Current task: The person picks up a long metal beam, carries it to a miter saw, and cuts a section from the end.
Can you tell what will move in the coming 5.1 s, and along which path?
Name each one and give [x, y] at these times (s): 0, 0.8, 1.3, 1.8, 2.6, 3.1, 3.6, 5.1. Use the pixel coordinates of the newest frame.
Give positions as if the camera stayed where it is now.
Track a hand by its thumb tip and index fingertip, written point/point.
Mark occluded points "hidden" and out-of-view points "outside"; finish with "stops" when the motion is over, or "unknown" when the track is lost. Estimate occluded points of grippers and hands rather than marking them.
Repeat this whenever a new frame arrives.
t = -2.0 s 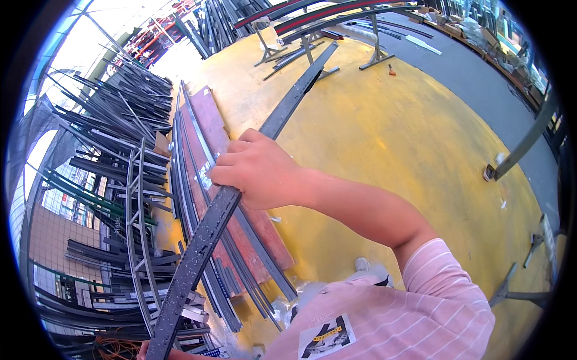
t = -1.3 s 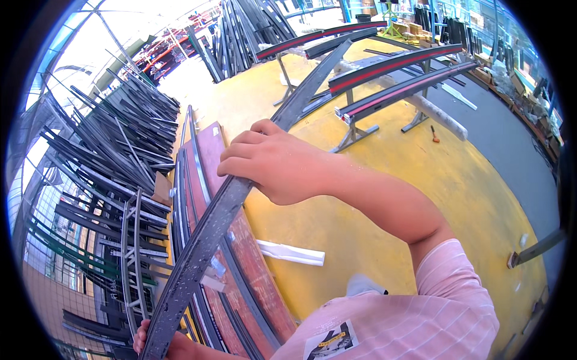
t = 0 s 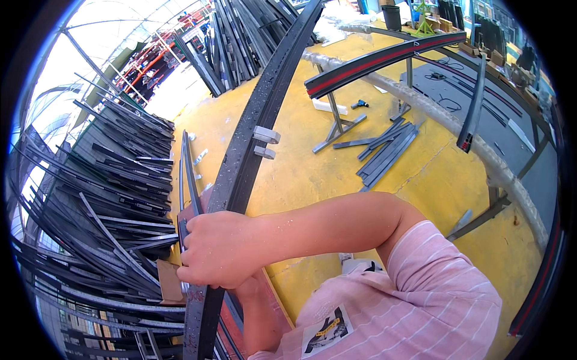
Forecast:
dark metal beam with red stripe and water drops: [225, 202] [249, 102] [280, 78] [297, 65] [303, 56] [302, 56] [310, 46] [298, 38]
long dark metal beam with red stripe: [392, 55] [392, 55] [392, 55] [392, 55] [392, 55] [392, 55] [392, 55] [383, 99]
left hand: [218, 264]/[211, 243] [209, 140]/[212, 134] [230, 108]/[233, 106] [227, 101]/[230, 100] [270, 78]/[273, 78] [261, 82]/[263, 82] [258, 79]/[262, 80] [350, 81]/[352, 78]
right hand: [215, 281]/[205, 268] [229, 102]/[228, 99] [270, 67]/[269, 65] [309, 45]/[308, 45] [315, 82]/[317, 82] [293, 123]/[298, 125] [278, 144]/[284, 148] [276, 106]/[295, 107]

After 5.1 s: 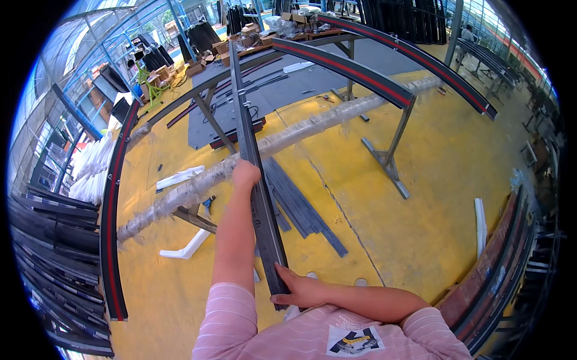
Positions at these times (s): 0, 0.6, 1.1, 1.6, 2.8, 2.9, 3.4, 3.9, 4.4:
long dark metal beam with red stripe: [250, 157] [242, 190] [271, 222] [311, 209] [487, 170] [490, 172] [537, 137] [532, 146] [538, 146]
left hand: [251, 169]/[240, 166] [263, 327]/[249, 322] outside outside [461, 35]/[465, 33] [462, 35]/[467, 32] [510, 72]/[508, 71] [536, 121]/[538, 122] [540, 135]/[541, 136]
right hand: [275, 296]/[278, 266] [310, 257]/[307, 260] [272, 200]/[260, 212] [337, 180]/[318, 192] [554, 177]/[555, 166] [554, 177]/[555, 165] unknown

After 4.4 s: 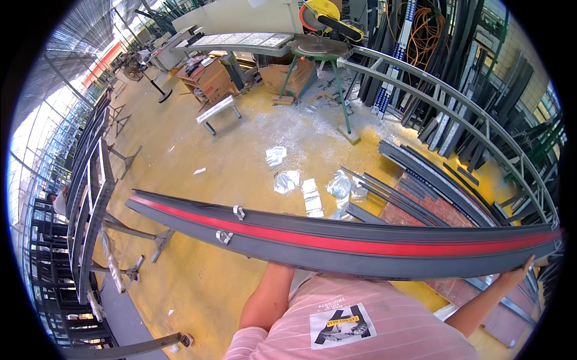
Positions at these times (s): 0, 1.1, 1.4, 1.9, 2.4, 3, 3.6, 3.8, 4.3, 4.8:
long dark metal beam with red stripe: [329, 245] [251, 34] [253, 24] [276, 35] [272, 30] [274, 21] [277, 21] [275, 22] stops
left hand: [276, 219]/[283, 219] [259, 51]/[263, 50] [256, 45]/[263, 46] [249, 45]/[253, 49] [249, 31]/[249, 32] [274, 48]/[278, 46] [271, 47]/[275, 45] [272, 47]/[276, 43] [275, 46]/[278, 37] [270, 46]/[274, 42]
right hand: [532, 254]/[529, 245] [382, 129]/[385, 132] [348, 90]/[350, 97] [305, 48]/[307, 56] [303, 50]/[304, 57] [295, 46]/[296, 49] [308, 50]/[307, 55] [298, 48]/[297, 52] [275, 45]/[273, 47] [276, 42]/[273, 43]

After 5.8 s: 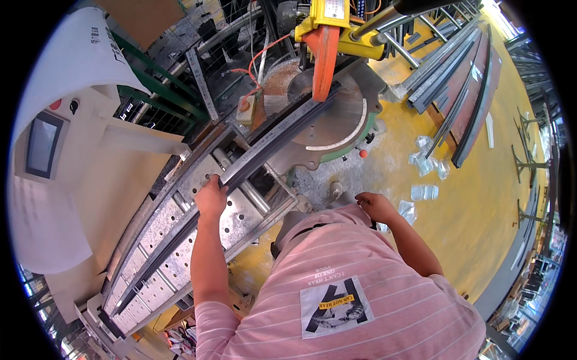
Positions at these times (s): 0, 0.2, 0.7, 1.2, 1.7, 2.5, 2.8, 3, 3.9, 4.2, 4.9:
long dark metal beam with red stripe: [216, 187] [206, 196] [188, 218] [201, 215] [243, 294] [243, 294] [243, 294] [243, 294] [255, 232] [238, 197] [261, 166]
short metal profile with white and blue film: hidden hidden hidden hidden hidden [302, 278] [327, 253] [366, 201] [231, 210] [226, 156] [245, 145]
left hand: [225, 188]/[217, 183] [225, 193]/[214, 185] [226, 204]/[213, 204] [222, 206]/[208, 202] [250, 243]/[247, 243] [293, 283]/[305, 279] [303, 264]/[324, 263] [300, 255]/[307, 249] [238, 225]/[214, 208] [240, 167]/[219, 147] [267, 157]/[244, 134]
right hand: [361, 203]/[357, 199] [335, 190]/[329, 181] [281, 156]/[286, 151] [283, 159]/[283, 153] [397, 228]/[394, 224] [332, 260]/[313, 246] [344, 235]/[336, 230] [383, 199]/[381, 193] [330, 221]/[324, 211] [380, 205]/[378, 201] [351, 205]/[350, 201]

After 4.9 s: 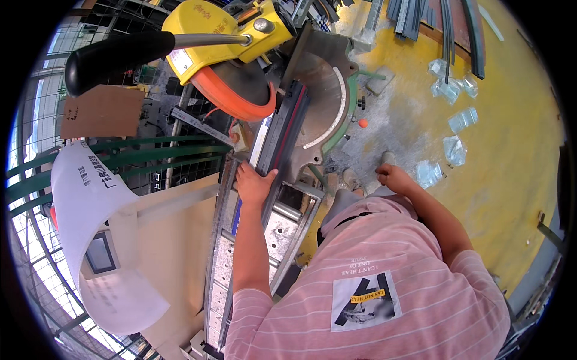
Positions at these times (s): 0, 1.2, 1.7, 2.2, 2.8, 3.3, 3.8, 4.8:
long dark metal beam with red stripe: [263, 189] [277, 160] [297, 133] [295, 177] [298, 187] [298, 183] [297, 181] [288, 155]
short metal profile with white and blue film: [251, 171] [259, 157] hidden hidden hidden hidden hidden hidden
left hand: [274, 172]/[245, 162] [275, 158]/[242, 142] [277, 170]/[254, 163] [273, 193]/[243, 188] [268, 185]/[238, 180] [267, 183]/[240, 172] [268, 175]/[238, 169] [277, 174]/[246, 169]
right hand: [379, 178]/[378, 173] [299, 157]/[290, 152] [357, 39]/[350, 36] [343, 48]/[335, 37] [346, 46]/[337, 36] [345, 46]/[337, 37] [345, 46]/[336, 37] [331, 95]/[328, 98]

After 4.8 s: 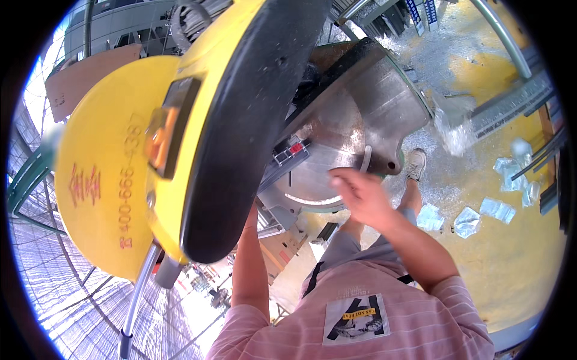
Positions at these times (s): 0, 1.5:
long dark metal beam with red stripe: [288, 157] [231, 205]
left hand: [259, 191]/[228, 182] [261, 182]/[236, 160]
right hand: [336, 183]/[335, 176] [291, 195]/[300, 182]

